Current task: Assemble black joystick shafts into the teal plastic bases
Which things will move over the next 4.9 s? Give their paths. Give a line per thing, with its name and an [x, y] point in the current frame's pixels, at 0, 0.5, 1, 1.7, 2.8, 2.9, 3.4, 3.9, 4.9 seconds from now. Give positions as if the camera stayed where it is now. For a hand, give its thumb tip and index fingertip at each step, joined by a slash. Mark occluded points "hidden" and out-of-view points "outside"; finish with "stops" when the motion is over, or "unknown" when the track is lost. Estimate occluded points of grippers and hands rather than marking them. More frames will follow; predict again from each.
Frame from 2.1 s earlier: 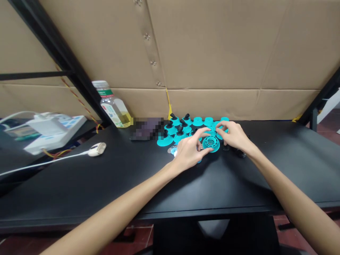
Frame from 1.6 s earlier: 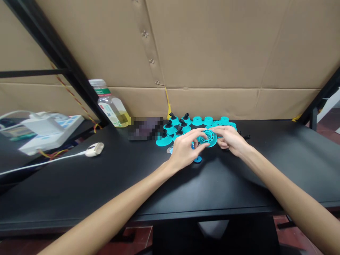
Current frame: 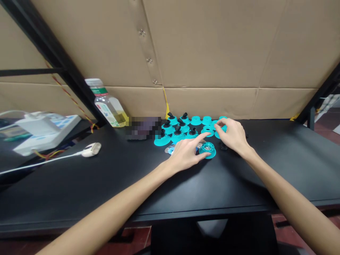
blue washer: [196, 159] [196, 159] [197, 157] [198, 145] [201, 139] [201, 138] [205, 141] [208, 145] hidden
left hand: [209, 154]/[209, 133] [198, 154]/[197, 150] [200, 161]/[196, 157] [199, 146]/[196, 147] [200, 140]/[203, 137] [200, 139]/[202, 135] [202, 143]/[206, 135] [185, 159]/[189, 156] [184, 156]/[185, 160]
right hand: [217, 125]/[216, 127] [210, 145]/[207, 143] [213, 145]/[213, 145] [213, 146]/[213, 147] [205, 139]/[203, 141] [204, 138]/[203, 139] [208, 134]/[209, 134] [212, 142]/[210, 143] [208, 136]/[210, 143]

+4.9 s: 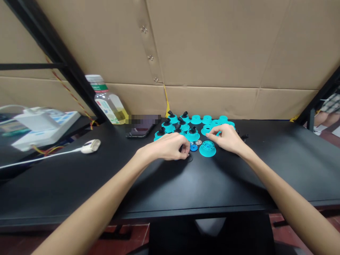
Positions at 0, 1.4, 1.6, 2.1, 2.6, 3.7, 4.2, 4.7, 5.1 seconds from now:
black rubber ring: [189, 158] [199, 144] [199, 138] [208, 142] [208, 145] hidden hidden hidden hidden
left hand: [184, 154]/[185, 158] [197, 142]/[199, 140] [199, 137]/[197, 134] [205, 146]/[201, 140] [207, 152]/[206, 144] [209, 153]/[207, 147] [210, 153]/[207, 147] [209, 152]/[208, 146] [210, 155]/[210, 132]
right hand: [208, 135]/[210, 142] [206, 138]/[207, 142] [204, 138]/[203, 141] [211, 138]/[211, 141] [211, 141]/[209, 144] [214, 143]/[211, 145] [213, 144]/[212, 145] [224, 135]/[226, 136] [227, 145]/[224, 143]

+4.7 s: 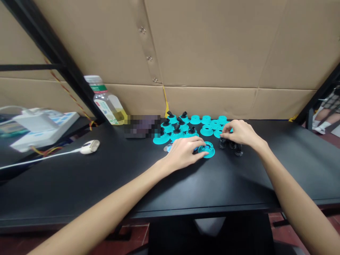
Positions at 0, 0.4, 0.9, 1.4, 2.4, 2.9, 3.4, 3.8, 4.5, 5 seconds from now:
black joystick shaft: [223, 144] [225, 142] [210, 141] [208, 144] stops
left hand: [208, 152]/[207, 146] [208, 155]/[208, 132] stops
right hand: [223, 135]/[225, 136] [226, 145]/[223, 143] [214, 139]/[212, 137] [209, 144]/[208, 142] [205, 142]/[210, 147] [211, 144]/[211, 147] [209, 143]/[212, 146] [211, 145]/[208, 145] [212, 144]/[214, 148] [213, 147]/[206, 145]

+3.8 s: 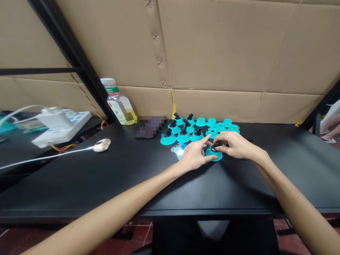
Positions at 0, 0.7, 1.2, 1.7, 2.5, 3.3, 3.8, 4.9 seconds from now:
right hand: [217, 147]/[214, 147] [218, 146]/[220, 150] [219, 149]/[212, 147] [218, 147]/[215, 149] [211, 147]/[219, 149] [209, 141]/[219, 149] [211, 136]/[222, 147] [215, 145]/[214, 144]

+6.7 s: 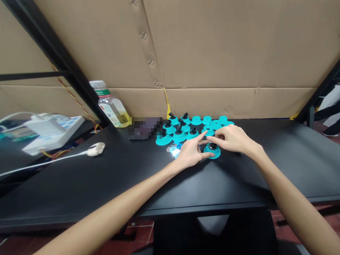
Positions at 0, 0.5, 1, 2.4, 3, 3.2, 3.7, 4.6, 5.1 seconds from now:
right hand: [209, 138]/[220, 146] [212, 145]/[211, 148] [208, 138]/[216, 143] [207, 141]/[224, 149] [213, 151]/[215, 152] [209, 146]/[217, 147] [211, 139]/[219, 145] [211, 146]/[227, 149] [218, 152]/[214, 150]

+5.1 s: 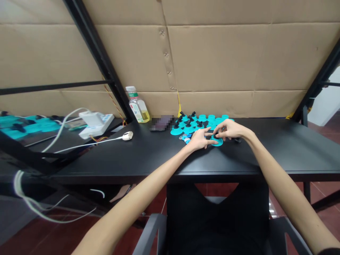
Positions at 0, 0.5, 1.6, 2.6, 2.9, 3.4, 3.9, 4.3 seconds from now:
teal plastic base: [217, 141] [216, 141] [215, 140] [214, 139] [212, 121] [207, 122] [203, 116] [201, 114]
black joystick shaft: [216, 135] [215, 137] [214, 136] [215, 134] [213, 116] [205, 116] [203, 111] [201, 110]
left hand: [219, 143]/[214, 127] [219, 143]/[213, 127] [218, 143]/[213, 122] [216, 141]/[212, 119] [194, 123]/[194, 124] [188, 121]/[187, 130] [191, 123]/[187, 133] [192, 124]/[188, 134]
right hand: [217, 137]/[214, 137] [209, 135]/[217, 135] [213, 134]/[224, 137] [213, 130]/[222, 138] [211, 112]/[217, 120] [200, 117]/[206, 119] [199, 117]/[203, 115] [201, 113]/[202, 111]

